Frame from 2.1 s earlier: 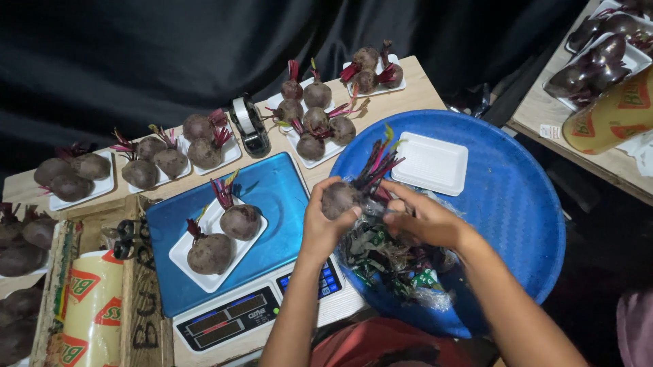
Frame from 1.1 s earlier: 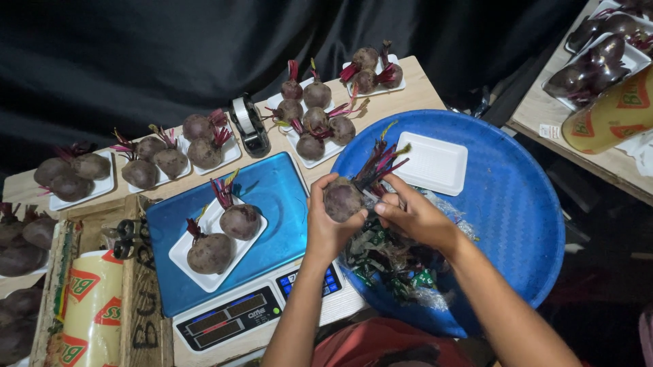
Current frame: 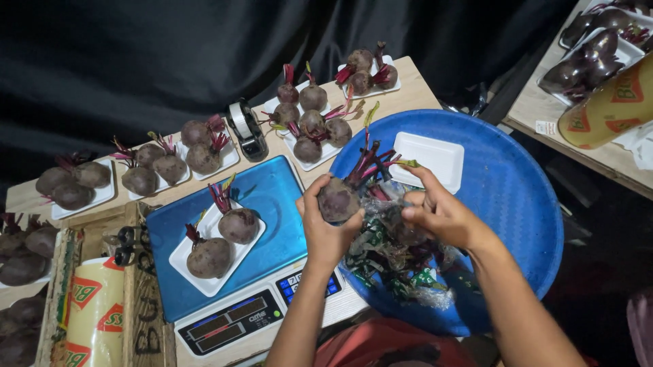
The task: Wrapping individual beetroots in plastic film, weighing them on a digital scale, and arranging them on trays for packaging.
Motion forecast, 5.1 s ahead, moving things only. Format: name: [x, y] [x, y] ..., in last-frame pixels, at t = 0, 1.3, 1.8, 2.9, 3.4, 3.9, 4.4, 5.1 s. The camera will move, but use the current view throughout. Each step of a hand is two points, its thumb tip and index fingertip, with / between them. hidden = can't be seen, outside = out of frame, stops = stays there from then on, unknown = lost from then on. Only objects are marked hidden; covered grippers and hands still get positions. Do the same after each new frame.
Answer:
blue utility knife: [410, 202] [405, 199] [398, 210] [387, 205] [389, 208] [392, 187] [452, 177] [379, 207]
right hand: [404, 213]/[400, 167] [401, 210]/[381, 187] [394, 223]/[376, 177] [377, 210]/[368, 184] [379, 214]/[374, 175] [386, 188]/[376, 161] [447, 187]/[443, 152] [380, 215]/[372, 187]

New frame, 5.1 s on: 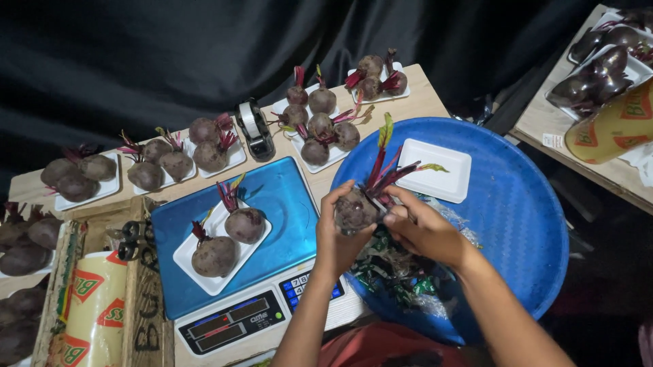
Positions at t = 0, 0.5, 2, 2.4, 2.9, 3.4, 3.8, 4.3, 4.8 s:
beetroot with long leafy stems: [355, 210] [358, 212] [354, 213] [350, 214] [346, 212] [364, 216] [375, 220] [354, 219] [356, 228]
blue utility knife: [388, 212] [391, 209] [397, 211] [391, 203] [390, 203] [398, 194] hidden hidden hidden
left hand: [376, 224]/[350, 188] [380, 226]/[356, 188] [376, 225]/[344, 191] [377, 223]/[338, 193] [372, 218]/[335, 196] [387, 222]/[349, 196] [398, 230]/[361, 201] [335, 205]/[358, 207] [338, 199]/[368, 216]
right hand: [389, 220]/[381, 191] [387, 215]/[381, 190] [393, 215]/[387, 174] [392, 207]/[388, 174] [391, 207]/[386, 181] [394, 197]/[394, 179] [405, 188]/[408, 173] [412, 231]/[410, 200] [394, 236]/[378, 207]

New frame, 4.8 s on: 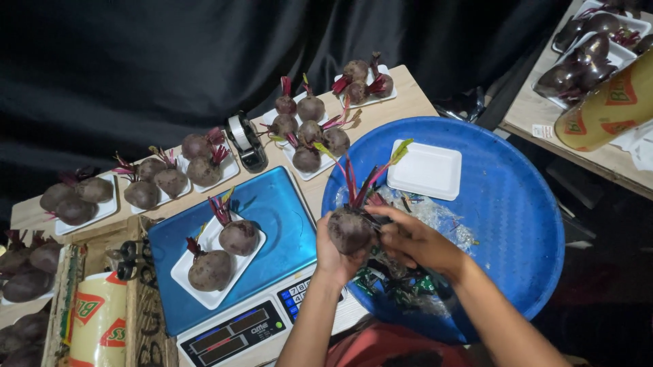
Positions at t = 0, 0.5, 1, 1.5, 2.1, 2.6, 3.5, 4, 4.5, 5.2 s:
beetroot with long leafy stems: [349, 230] [354, 228] [357, 231] [358, 231] [363, 232] [365, 231] [355, 236] [356, 240] [360, 242] [362, 243]
blue utility knife: hidden hidden hidden hidden hidden hidden [426, 224] [417, 257] [417, 258] [414, 266]
left hand: [329, 203]/[360, 218] [338, 203]/[369, 221] [337, 209]/[371, 225] [335, 209]/[373, 225] [340, 209]/[367, 217] [344, 218]/[361, 213] [337, 213]/[360, 218] [352, 223]/[377, 229] [348, 223]/[377, 238] [349, 220]/[379, 237]
right hand: [386, 236]/[368, 209] [381, 230]/[368, 207] [399, 218]/[394, 175] [392, 221]/[382, 200] [402, 212]/[396, 193] [400, 208]/[392, 193] [421, 198]/[413, 185] [398, 224]/[383, 196] [398, 224]/[377, 195] [395, 222]/[386, 201]

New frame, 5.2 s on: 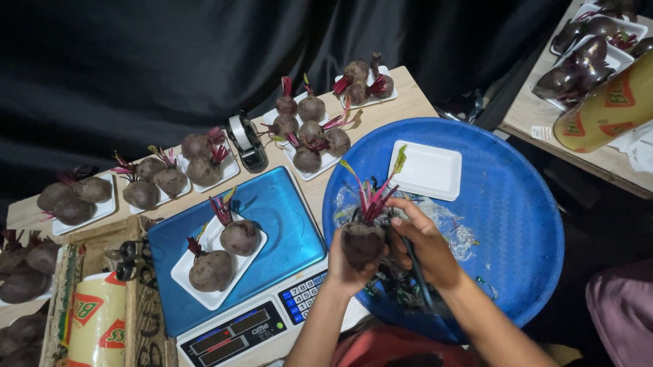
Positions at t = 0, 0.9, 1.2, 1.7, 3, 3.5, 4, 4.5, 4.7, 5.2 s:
beetroot with long leafy stems: [363, 243] [365, 247] [364, 247] [367, 257] [149, 264] [175, 233] [154, 240] [203, 239] [204, 239] [199, 245]
blue utility knife: [415, 265] [418, 267] [412, 272] hidden hidden [382, 272] stops
left hand: [350, 220]/[380, 237] [342, 229]/[359, 235] [341, 232]/[362, 240] [349, 239]/[378, 244] [171, 264]/[134, 258] [192, 231]/[163, 221] [167, 236]/[139, 233] [212, 240]/[197, 226] [208, 237]/[197, 232] [65, 363]/[31, 362]
right hand: [396, 222]/[387, 201] [397, 220]/[383, 203] [393, 225]/[382, 207] [386, 240]/[384, 218] [371, 241]/[373, 223] [208, 292]/[200, 249] [207, 284]/[213, 246] [219, 298]/[205, 262] [219, 297]/[212, 261] [302, 252]/[301, 230]

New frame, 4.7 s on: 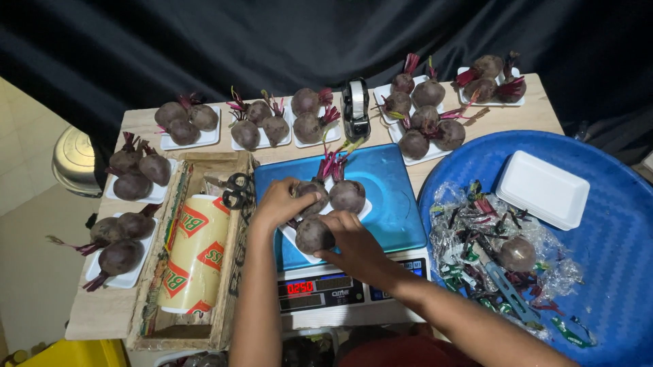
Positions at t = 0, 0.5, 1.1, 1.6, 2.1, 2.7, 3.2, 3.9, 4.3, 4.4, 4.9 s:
beetroot with long leafy stems: [311, 196] [313, 200] [313, 200] [313, 200] [310, 199] [389, 162] [578, 86] [541, 105] [542, 104] [542, 103] [545, 96]
white foam tray: [324, 217] [324, 217] [324, 217] [324, 217] [319, 221] [392, 185] [571, 108] [540, 126] [538, 123] [539, 123] [545, 117]
large beetroot with short dark stem: [314, 234] [317, 238] [317, 238] [317, 238] [311, 234] [380, 200] [548, 113] [519, 126] [519, 125] [520, 125] [526, 118]
round beetroot with pink stems: [347, 197] [347, 197] [347, 197] [347, 197] [346, 199] [427, 178] [595, 114] [553, 132] [553, 129] [553, 129] [563, 118]
foam tray of three beetroots with thick red stalks: [491, 85] [491, 85] [491, 85] [491, 85] [491, 85] [491, 85] [491, 85] [491, 85] [479, 80] [477, 82] [473, 80]
left hand: [317, 195]/[299, 187] [203, 271]/[174, 261] outside [190, 310]/[170, 305] [299, 240]/[270, 230] [375, 202]/[337, 178] [547, 111]/[530, 92] [515, 122]/[499, 112] [471, 115]/[468, 114] [468, 115]/[464, 111] [466, 111]/[460, 109]
right hand: [315, 255]/[316, 219] [414, 237]/[415, 215] [491, 239]/[486, 225] [439, 224]/[432, 210] [342, 193]/[355, 167] [414, 172]/[416, 156] [585, 99]/[605, 103] [562, 108]/[561, 126] [549, 121]/[561, 128] [548, 120]/[560, 127] [554, 116]/[558, 110]

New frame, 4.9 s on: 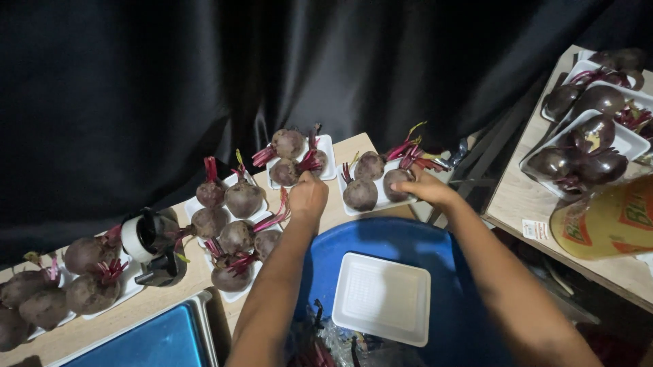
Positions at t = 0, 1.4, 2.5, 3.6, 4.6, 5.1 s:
beetroot with long leafy stems: [369, 167] [349, 175] stops
round beetroot with pink stems: [398, 183] [380, 175] stops
left hand: [314, 185]/[309, 184] [331, 206]/[327, 194] [273, 237]/[259, 222] [73, 250]/[20, 260] outside outside
right hand: [387, 185]/[398, 168] [407, 166]/[415, 148] outside/[394, 343] [381, 348]/[368, 320] [354, 323]/[352, 331] outside

